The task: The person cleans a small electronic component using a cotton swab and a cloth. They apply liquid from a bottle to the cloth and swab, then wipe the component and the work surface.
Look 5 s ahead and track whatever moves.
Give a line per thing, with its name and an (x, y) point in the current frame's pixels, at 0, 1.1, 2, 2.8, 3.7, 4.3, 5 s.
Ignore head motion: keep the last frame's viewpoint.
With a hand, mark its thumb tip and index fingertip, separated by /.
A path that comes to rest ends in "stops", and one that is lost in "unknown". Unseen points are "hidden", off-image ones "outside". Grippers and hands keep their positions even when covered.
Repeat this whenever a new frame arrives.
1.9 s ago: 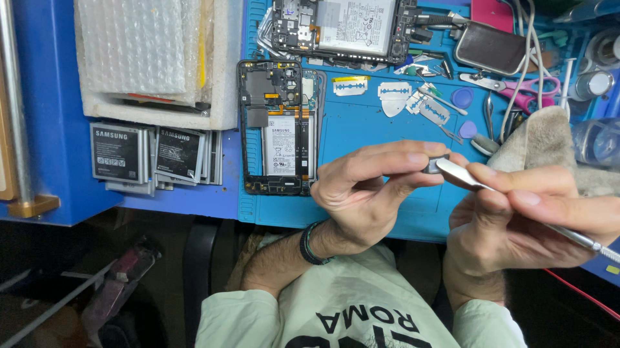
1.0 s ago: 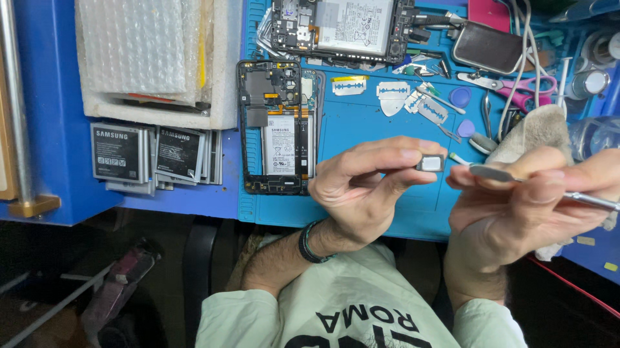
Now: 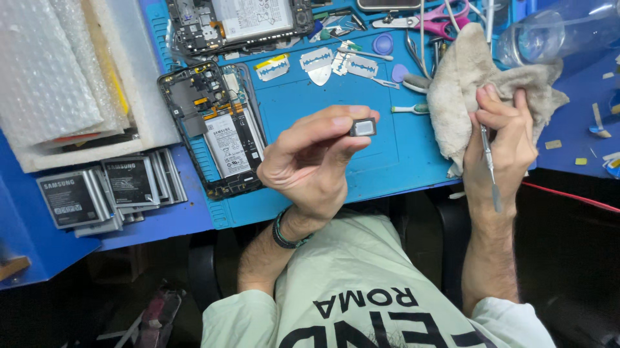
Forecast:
small black square component: (363, 128) (347, 121) (339, 120) (340, 119) stops
metal spatula tool: (489, 159) (447, 117) (458, 145) (448, 142) (447, 141) (445, 139) (434, 131)
left hand: (364, 144)/(345, 132) (334, 131)/(342, 110) (334, 129)/(332, 111) (336, 127)/(336, 109) (333, 126)/(331, 110) (337, 126)/(334, 109) (333, 121)/(333, 106)
right hand: (476, 113)/(482, 126) (414, 107)/(427, 120) (438, 155)/(436, 125) (412, 111)/(432, 139) (412, 114)/(437, 125) (408, 110)/(427, 134) (395, 113)/(403, 131)

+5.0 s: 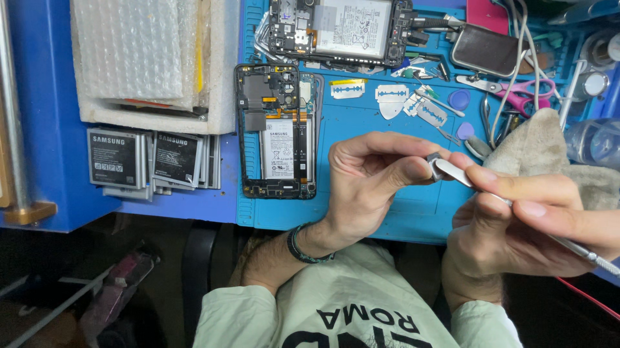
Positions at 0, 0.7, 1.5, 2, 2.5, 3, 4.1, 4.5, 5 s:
small black square component: (435, 166) (434, 165) (438, 175) (417, 161) (397, 173) (384, 164) (396, 179) (392, 177) (395, 185)
metal spatula tool: (533, 217) (529, 215) outside (570, 279) outside (432, 213) (415, 200) stops
white cotton swab: (442, 103) (442, 103) (442, 103) (442, 103) (442, 103) (442, 103) (460, 134) (532, 199) (506, 196)
stained beige cloth: (544, 162) (544, 162) (544, 162) (554, 187) (549, 191) (541, 173) stops
left hand: (427, 172)/(428, 155) (426, 172)/(426, 154) (422, 183)/(424, 165) (403, 170)/(400, 151) (383, 182)/(383, 165) (373, 171)/(372, 154) (382, 185)/(390, 168) (380, 181)/(390, 165) (380, 192)/(392, 173)
right hand: (501, 188)/(488, 200) (502, 174)/(505, 196) (599, 234)/outside (539, 223)/(547, 228) (579, 253)/(556, 202) (434, 226)/(459, 247) (467, 136)/(465, 133) (512, 215)/(515, 203) (499, 194)/(504, 194)

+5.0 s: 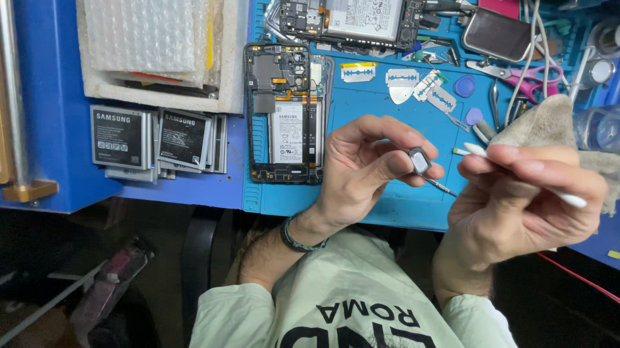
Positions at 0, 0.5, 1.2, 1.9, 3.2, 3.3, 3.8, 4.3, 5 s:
small black square component: (418, 160) (424, 154) (428, 152) (427, 150) (432, 158) (432, 159) (423, 148) (412, 149) (430, 152)
white cotton swab: (525, 175) (494, 188) (483, 181) (482, 178) (498, 151) (500, 147) (551, 171) (547, 168) (517, 208)
stained beige cloth: (547, 145) (547, 145) (547, 145) (547, 145) (547, 145) (547, 145) (547, 145) (554, 167) (549, 159)
left hand: (404, 166)/(414, 150) (411, 159)/(419, 143) (417, 161)/(422, 140) (418, 156)/(424, 140) (419, 159)/(433, 146) (419, 160)/(432, 147) (409, 150)/(421, 138) (398, 150)/(404, 140) (415, 157)/(422, 144)
right hand: (526, 167)/(528, 169) (483, 189)/(504, 182) (473, 178)/(488, 178) (470, 175)/(488, 173) (490, 158)/(489, 150) (493, 153)/(491, 146) (547, 179)/(545, 164) (539, 153)/(544, 159) (514, 214)/(522, 205)

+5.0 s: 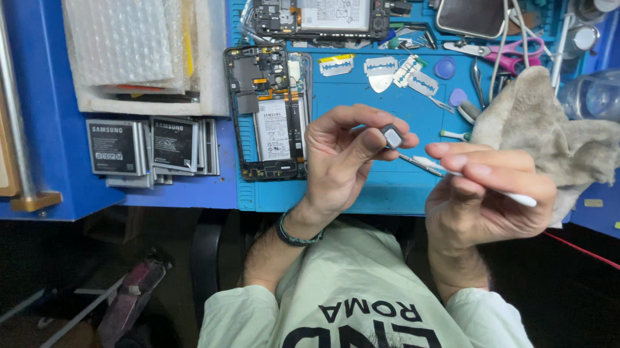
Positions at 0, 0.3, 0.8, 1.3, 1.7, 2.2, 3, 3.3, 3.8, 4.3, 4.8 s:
small black square component: (391, 136) (392, 139) (391, 139) (391, 138) (391, 136) (392, 137) (378, 144) (374, 143) (381, 143) (395, 142) (402, 142)
white cotton swab: (475, 181) (455, 158) (449, 157) (442, 157) (434, 159) (435, 162) (563, 158) (547, 154) (523, 149) (530, 145) (483, 140)
left hand: (377, 142)/(385, 129) (379, 145)/(388, 131) (380, 146)/(387, 130) (379, 144)/(385, 128) (379, 141)/(386, 128) (380, 144)/(387, 128) (364, 146)/(368, 136) (362, 145)/(363, 134) (367, 144)/(370, 134) (380, 145)/(388, 134) (390, 149)/(396, 135)
right hand: (471, 187)/(484, 178) (451, 163)/(477, 156) (445, 160)/(469, 155) (434, 158)/(462, 159) (431, 161)/(456, 169) (434, 162)/(458, 170) (561, 148)/(568, 157) (526, 141)/(518, 144) (525, 150)/(520, 149) (564, 146)/(530, 139) (475, 146)/(491, 142)

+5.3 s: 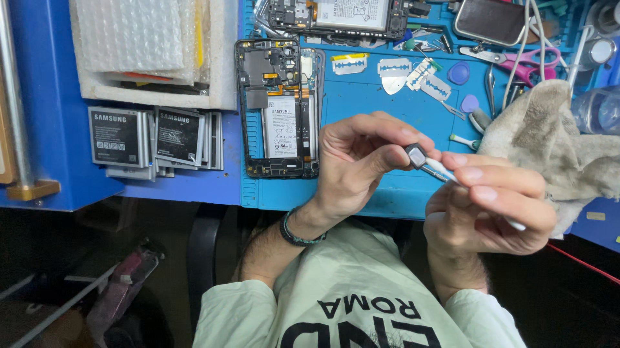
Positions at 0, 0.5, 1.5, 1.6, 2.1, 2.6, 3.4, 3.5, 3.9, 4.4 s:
small black square component: (416, 156) (418, 155) (417, 155) (416, 154) (414, 152) (417, 151) (415, 150) (415, 150) (416, 151) (402, 160)
white cotton swab: (475, 193) (462, 190) (454, 189) (453, 188) (442, 184) (459, 187) (443, 181) (443, 181) (483, 187) (606, 178)
left hand: (404, 161)/(410, 144) (404, 162)/(413, 144) (403, 160)/(412, 143) (402, 160)/(411, 143) (403, 158)/(410, 141) (405, 157)/(411, 140) (403, 159)/(410, 139) (403, 158)/(410, 139) (404, 157)/(412, 140) (390, 162)/(394, 150)
right hand: (464, 198)/(487, 201) (457, 195)/(477, 201) (447, 193)/(466, 201) (446, 194)/(463, 202) (439, 188)/(450, 204) (454, 192)/(482, 204) (438, 183)/(457, 197) (439, 180)/(456, 199) (486, 196)/(511, 205) (603, 171)/(609, 177)

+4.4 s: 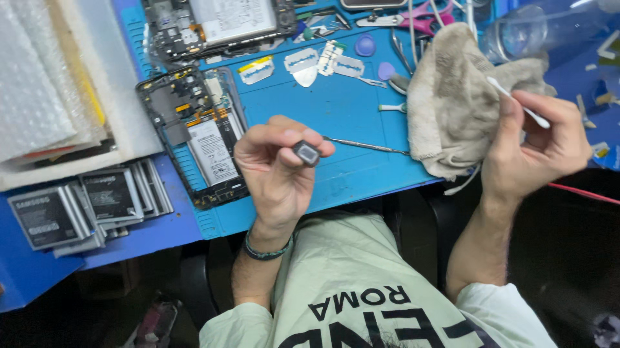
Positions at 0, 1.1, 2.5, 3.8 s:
small black square component: (306, 153) (334, 148) (334, 149) (326, 144)
white cotton swab: (518, 102) (422, 140) (387, 131) (377, 137)
left hand: (293, 160)/(297, 146) (322, 152)/(330, 139) (324, 149)/(333, 139) (317, 148)/(325, 134)
right hand: (513, 97)/(522, 101) (415, 140)/(417, 136) (412, 114)/(378, 123) (388, 116)/(377, 127)

